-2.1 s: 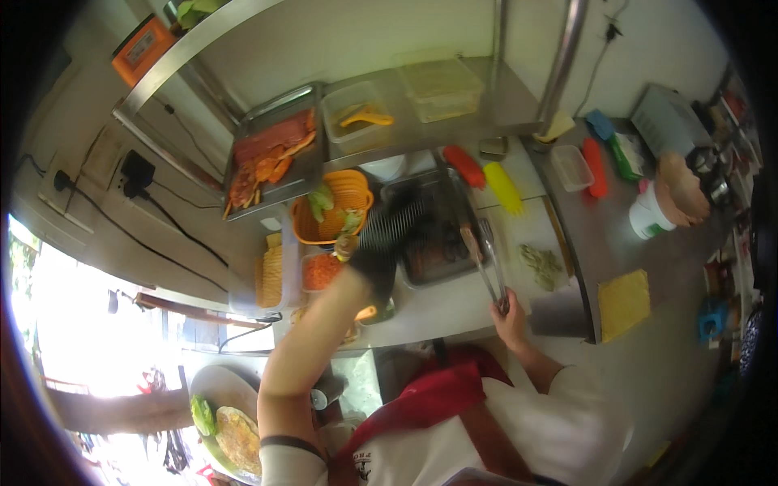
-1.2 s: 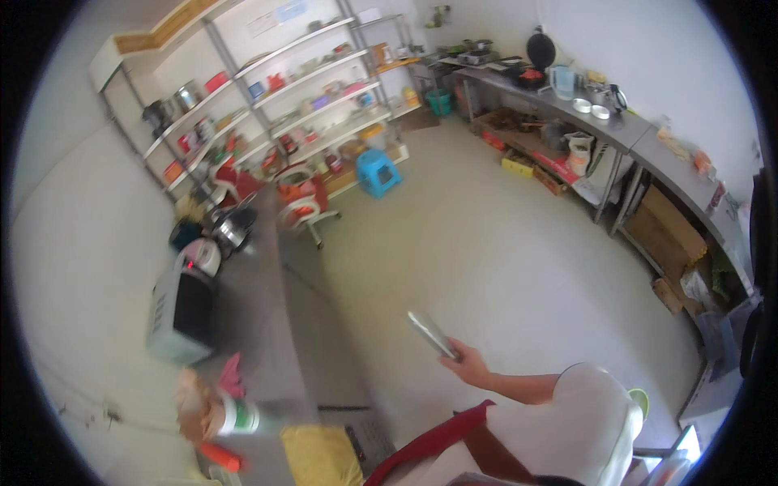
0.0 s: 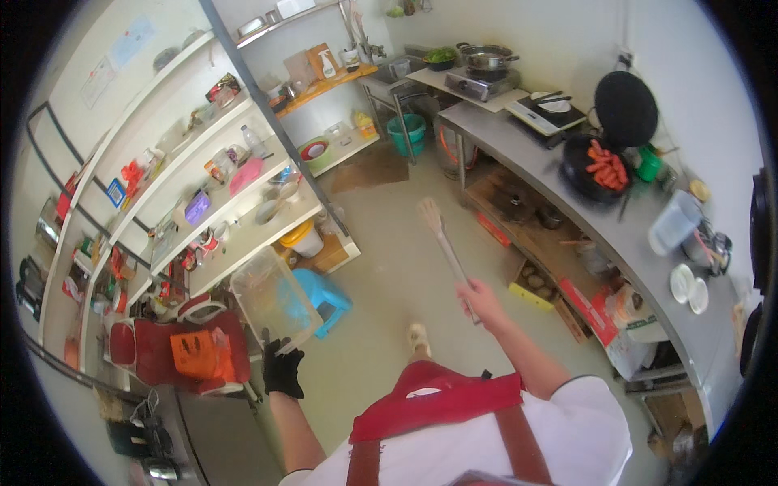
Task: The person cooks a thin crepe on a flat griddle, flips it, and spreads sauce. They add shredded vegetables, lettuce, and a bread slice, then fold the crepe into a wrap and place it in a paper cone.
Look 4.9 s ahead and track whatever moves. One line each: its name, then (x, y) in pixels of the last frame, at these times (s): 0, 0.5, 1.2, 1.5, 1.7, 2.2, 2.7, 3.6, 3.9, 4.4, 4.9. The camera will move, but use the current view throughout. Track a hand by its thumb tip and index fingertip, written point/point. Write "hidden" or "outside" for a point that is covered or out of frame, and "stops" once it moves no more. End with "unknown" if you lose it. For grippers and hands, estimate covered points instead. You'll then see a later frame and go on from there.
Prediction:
metal tongs: (450, 255) (480, 129) (460, 100) (433, 96) (423, 94) (421, 95) (428, 98) (402, 81) (406, 90) (410, 70) (418, 52)
clear rectangular plastic container: (275, 301) (443, 143) (504, 158) stops
black wok: hidden hidden hidden hidden hidden (423, 106) (392, 96) (391, 72) (396, 76) stops
orange and gray colander full of lettuce: (440, 57) (440, 57) (440, 57) (440, 57) (440, 57) (440, 57) (440, 57) (440, 57) (440, 57) (440, 57) (420, 65)
left hand: (285, 344)/(279, 331) (420, 138)/(423, 140) (423, 109)/(421, 103) (419, 113)/(419, 115) (423, 113)/(424, 114) (391, 122)/(391, 122) (351, 122)/(352, 122) (359, 96)/(363, 95) (365, 98)/(368, 96) (367, 104)/(368, 104) (364, 106)/(367, 108)
right hand: (458, 285)/(457, 288) (474, 144)/(477, 147) (450, 104)/(459, 108) (416, 96)/(424, 101) (406, 92)/(415, 98) (402, 94)/(411, 100) (412, 101)/(423, 106) (388, 91)/(399, 91) (392, 99)/(403, 100) (397, 81)/(402, 82) (418, 63)/(424, 59)

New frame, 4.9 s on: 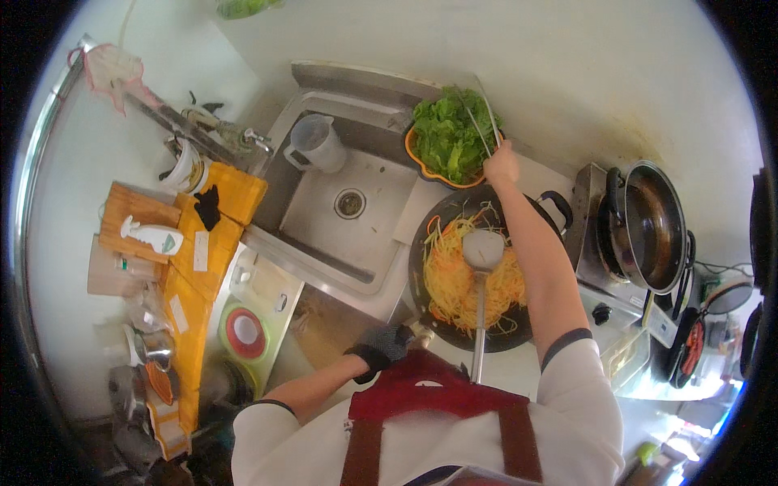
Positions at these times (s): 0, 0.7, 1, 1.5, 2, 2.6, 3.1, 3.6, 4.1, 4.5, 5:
metal tongs: (484, 124) (479, 109) (534, 81) (381, 225) (218, 258) (594, 460) outside (618, 352) (541, 268) (527, 240) (539, 213)
clear rectangular plastic container: (625, 358) (625, 358) (625, 358) (625, 358) (625, 358) (625, 358) (619, 375) (468, 323) (371, 200) (418, 199) (478, 205)
black wok: (484, 265) (474, 262) (483, 212) (507, 218) stops
orange and gray colander full of lettuce: (452, 137) (412, 132) (436, 106) (321, 283) (181, 304) (168, 289) (157, 277) stops
left hand: (407, 347)/(405, 336) (413, 344)/(410, 326) (419, 270)/(418, 252) (275, 337)/(284, 319) (192, 304)/(186, 293) (352, 355)/(360, 347) (610, 391)/(604, 376) (426, 371)/(430, 329) (346, 243)/(353, 239) (379, 219)/(383, 214) (455, 223)/(454, 217)
right hand: (490, 161)/(502, 150) (468, 141)/(473, 152) (514, 127)/(520, 135) (370, 282)/(378, 276) (226, 299)/(240, 277) (572, 464)/(573, 458) outside (622, 392)/(607, 394) (541, 275)/(537, 290) (526, 253)/(526, 257) (542, 255)/(544, 251)

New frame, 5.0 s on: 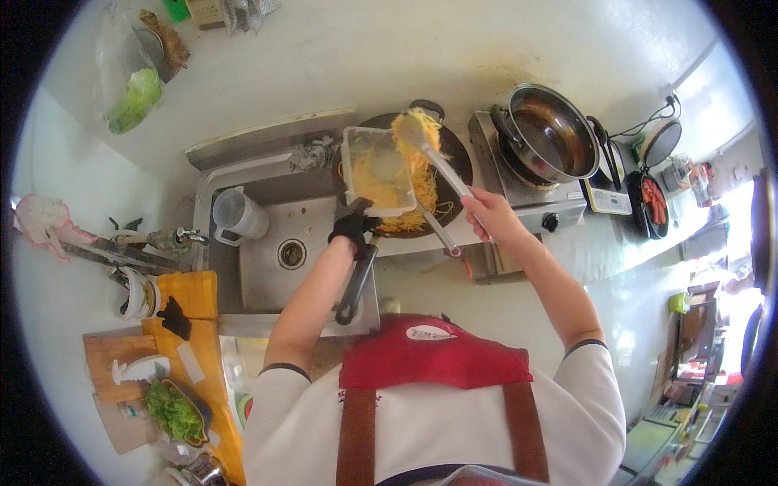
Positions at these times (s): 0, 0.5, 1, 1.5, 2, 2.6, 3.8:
metal tongs: (442, 168) (474, 187) (435, 204) (465, 195) (450, 174) (669, 302) (710, 357)
clear rectangular plastic container: (378, 171) (360, 168) (349, 172) (358, 155) (401, 152) (665, 267) (713, 345)
left hand: (374, 205)/(368, 200) (349, 197)/(345, 191) (330, 206)/(311, 187) (332, 180)/(321, 162) (369, 189)/(361, 177) (628, 279)/(623, 253) (708, 338)/(707, 332)
right hand: (463, 201)/(461, 193) (493, 202)/(500, 205) (454, 219)/(465, 211) (485, 213)/(481, 221) (482, 212)/(486, 185) (670, 338)/(678, 319) (708, 365)/(704, 368)

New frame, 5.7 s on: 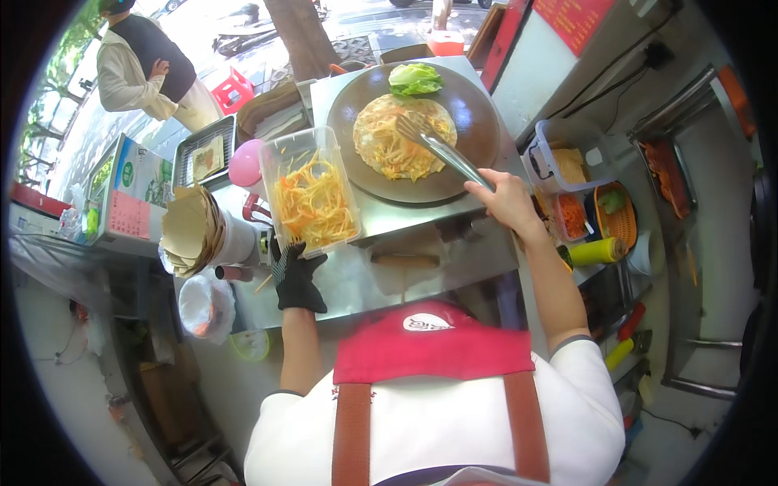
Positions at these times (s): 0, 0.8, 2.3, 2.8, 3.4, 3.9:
metal tongs: (445, 151) (444, 151) (460, 138) (407, 180) (428, 172) (455, 135)
clear rectangular plastic container: (309, 192) (327, 181) (340, 160) (364, 161) (366, 150) (338, 154)
left hand: (302, 246)/(283, 227) (315, 240)/(302, 224) (332, 209)/(308, 194) (350, 215)/(328, 188) (348, 203)/(334, 177) (327, 202)/(305, 183)
right hand: (473, 186)/(478, 180) (458, 176)/(468, 166) (495, 175)/(500, 162) (456, 205)/(461, 176) (474, 199)/(471, 178) (493, 181)/(493, 164)

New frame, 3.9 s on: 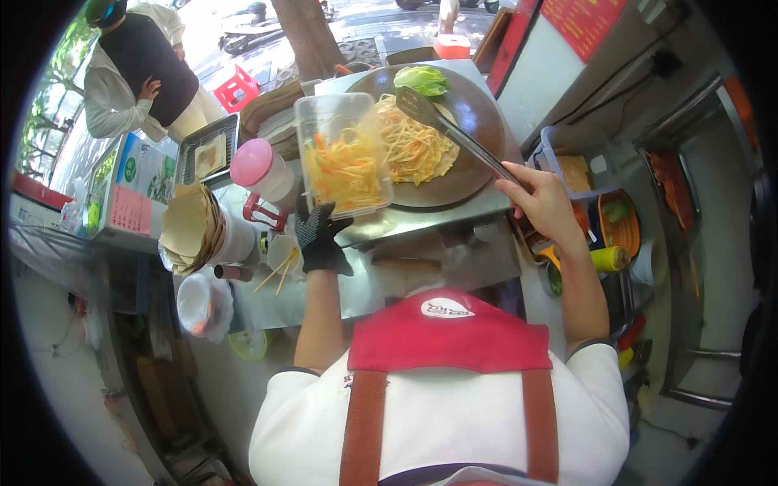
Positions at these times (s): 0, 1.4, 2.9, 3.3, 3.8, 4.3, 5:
metal tongs: (462, 140) (680, 390) (565, 295) (571, 306) (578, 283) (457, 175) (443, 166)
clear rectangular plastic container: (343, 154) (671, 339) (695, 319) stops
left hand: (330, 203)/(309, 183) (648, 316)/(648, 310) (532, 293)/(548, 266) (540, 281)/(561, 272) (524, 292)/(547, 271) (386, 273)/(393, 245) (387, 250)/(397, 229)
right hand: (499, 187)/(500, 170) (646, 405)/(657, 395) (570, 317)/(577, 310) (574, 330)/(569, 331) (585, 315)/(578, 310) (478, 206)/(483, 187) (461, 195)/(469, 174)

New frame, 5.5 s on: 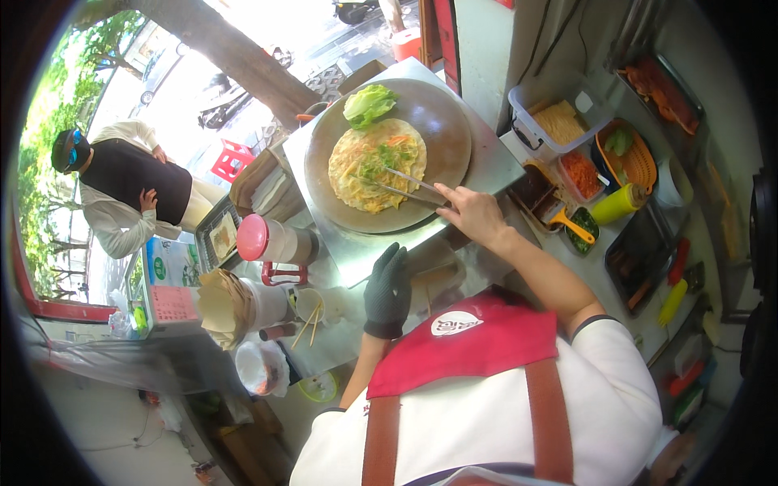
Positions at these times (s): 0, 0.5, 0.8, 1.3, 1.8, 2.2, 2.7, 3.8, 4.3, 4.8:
metal tongs: (411, 187) (520, 186) (603, 249) (600, 273) (604, 279) (616, 282) (607, 290) (475, 185) (420, 217) (412, 205)
crispy rectangular cracker sheet: (559, 123) (559, 123) (559, 123) (559, 123) (559, 123) (559, 123) (551, 133) (370, 170) (383, 199) (379, 186)
left hand: (405, 272)/(403, 251) (427, 265)/(430, 242) (442, 262)/(449, 238) (500, 248)/(512, 233) (561, 237)/(575, 227) (560, 133)/(560, 120) (548, 142)/(540, 125) (355, 185)/(349, 185) (363, 212)/(358, 209) (364, 189)/(352, 190)
right hand: (442, 213)/(441, 186) (537, 227)/(546, 202) (598, 286)/(611, 276) (594, 301)/(607, 292) (600, 306)/(615, 294) (608, 311)/(620, 301) (599, 317)/(609, 307) (508, 199)/(487, 210) (455, 229)/(444, 236) (450, 230)/(442, 235)

